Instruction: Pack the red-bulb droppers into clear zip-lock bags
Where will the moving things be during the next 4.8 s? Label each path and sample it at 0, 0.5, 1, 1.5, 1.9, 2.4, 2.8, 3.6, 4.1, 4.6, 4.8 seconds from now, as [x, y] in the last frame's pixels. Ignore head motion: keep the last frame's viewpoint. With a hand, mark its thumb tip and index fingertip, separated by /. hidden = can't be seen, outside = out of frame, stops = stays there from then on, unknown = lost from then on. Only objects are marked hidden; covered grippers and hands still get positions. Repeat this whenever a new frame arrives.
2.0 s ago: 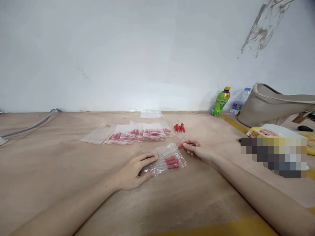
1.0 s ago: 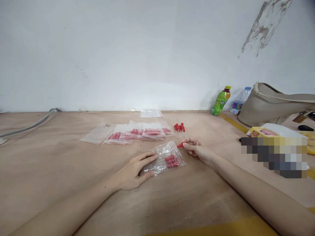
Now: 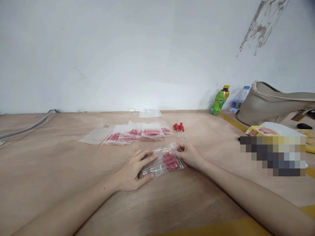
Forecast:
red-bulb dropper: [182, 127] [182, 127] [182, 127] [181, 127] [187, 125] [190, 139] [191, 140] [181, 144] [194, 140] [187, 142] [179, 144]
right hand: [170, 153]/[174, 153] [182, 139]/[183, 138] [179, 129]/[183, 131] [180, 130]/[182, 134] [186, 125]/[188, 130] [185, 139]/[190, 132] [189, 136]/[194, 131] [182, 141]/[182, 139] [196, 137]/[198, 132] [188, 139]/[190, 136] [181, 142]/[182, 141]

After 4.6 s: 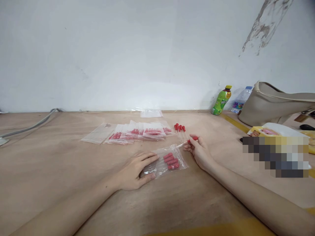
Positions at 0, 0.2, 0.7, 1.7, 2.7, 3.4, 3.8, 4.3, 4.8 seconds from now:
clear zip-lock bag: [166, 162] [166, 161] [165, 161] [164, 161] [177, 118] [160, 129] stops
clear zip-lock bag: [97, 133] [97, 133] [97, 133] [97, 133] [97, 133] [97, 133] [99, 133] [161, 159] [158, 163]
red-bulb dropper: [188, 142] [181, 144] [176, 147] [165, 153] hidden hidden hidden hidden hidden
left hand: [154, 175]/[161, 157] [154, 176]/[161, 156] [154, 175]/[161, 156] [154, 174]/[160, 155] [144, 155]/[148, 145] [104, 138]/[103, 140] [97, 132]/[97, 134] [153, 169]/[158, 167] [154, 173]/[156, 167]
right hand: [190, 139]/[191, 136] [183, 142]/[183, 141] [179, 148]/[177, 142] [173, 149]/[173, 152] [184, 117]/[183, 118] [168, 131]/[171, 138] [182, 129]/[185, 129] [183, 132]/[185, 132] unknown

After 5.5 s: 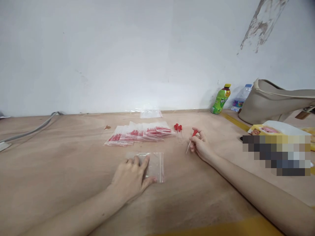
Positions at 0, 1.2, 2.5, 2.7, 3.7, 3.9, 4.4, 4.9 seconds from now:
clear zip-lock bag: [147, 167] [152, 163] [159, 163] [160, 161] [164, 157] stops
red-bulb dropper: [192, 138] [184, 145] [170, 157] [168, 158] [165, 164] stops
red-bulb dropper: [181, 130] [181, 130] [181, 130] [181, 130] [181, 130] [181, 130] [184, 128] [188, 142]
left hand: [156, 177]/[151, 156] [155, 174]/[159, 154] [152, 168]/[157, 156] [152, 172]/[157, 157] [151, 166]/[157, 164] [152, 167]/[157, 164] [152, 167]/[158, 163] [152, 167]/[159, 157]
right hand: [190, 138]/[193, 129] [182, 142]/[185, 138] [175, 156]/[173, 156] [176, 155]/[175, 154] [183, 130]/[186, 130] [180, 128]/[182, 129] [183, 126]/[185, 126] [188, 140]/[192, 138]

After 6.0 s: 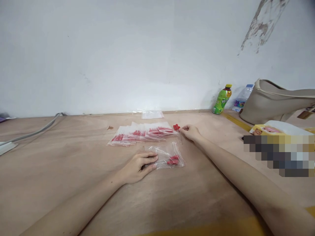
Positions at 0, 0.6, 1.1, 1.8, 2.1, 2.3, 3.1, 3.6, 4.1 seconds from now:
red-bulb dropper: [179, 130] [179, 130] [182, 134] [187, 143] [177, 152] [170, 154] [166, 156] stops
red-bulb dropper: [177, 128] [177, 128] [183, 130] [198, 136] [209, 145] [209, 145] [209, 145] [197, 151] [192, 149]

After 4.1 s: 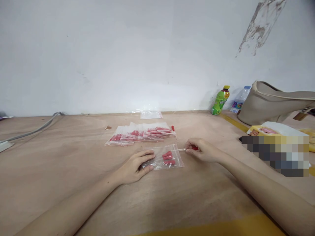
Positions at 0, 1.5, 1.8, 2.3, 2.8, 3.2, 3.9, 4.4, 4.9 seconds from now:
red-bulb dropper: [188, 149] [165, 153] hidden hidden hidden hidden hidden hidden hidden
red-bulb dropper: [173, 131] [173, 131] [173, 131] [176, 126] [189, 138] [188, 140] [173, 147] [165, 151] hidden
right hand: [188, 151]/[187, 151] [174, 150]/[174, 144] [179, 138]/[177, 136] [175, 125]/[177, 127] [188, 135]/[193, 134] [187, 139]/[192, 137] [175, 149]/[174, 149] [171, 148]/[168, 147] [173, 140]/[173, 140]

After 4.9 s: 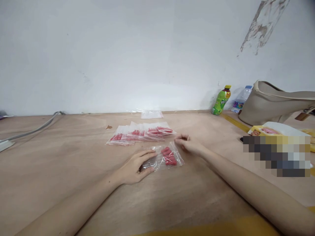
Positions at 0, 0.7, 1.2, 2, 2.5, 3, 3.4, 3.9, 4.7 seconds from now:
clear zip-lock bag: [164, 157] [164, 158] [162, 160] [158, 138] [157, 135] [158, 135] [158, 134] [157, 134] [156, 136]
pile of bagged droppers: [141, 133] [130, 133] [121, 134] [117, 134] stops
left hand: [153, 169]/[159, 154] [153, 169]/[159, 155] [151, 166]/[161, 158] [149, 143]/[147, 139] [156, 144]/[160, 141] [156, 144]/[159, 140] [166, 139]/[167, 141] [159, 141]/[158, 142] [156, 145]/[155, 140]
right hand: [174, 140]/[173, 140] [147, 129]/[146, 129] [149, 126]/[147, 128] [160, 149]/[158, 135] [171, 142]/[166, 139] [170, 139]/[170, 142] [169, 140]/[167, 141] [170, 139]/[169, 141] [163, 148]/[159, 136]

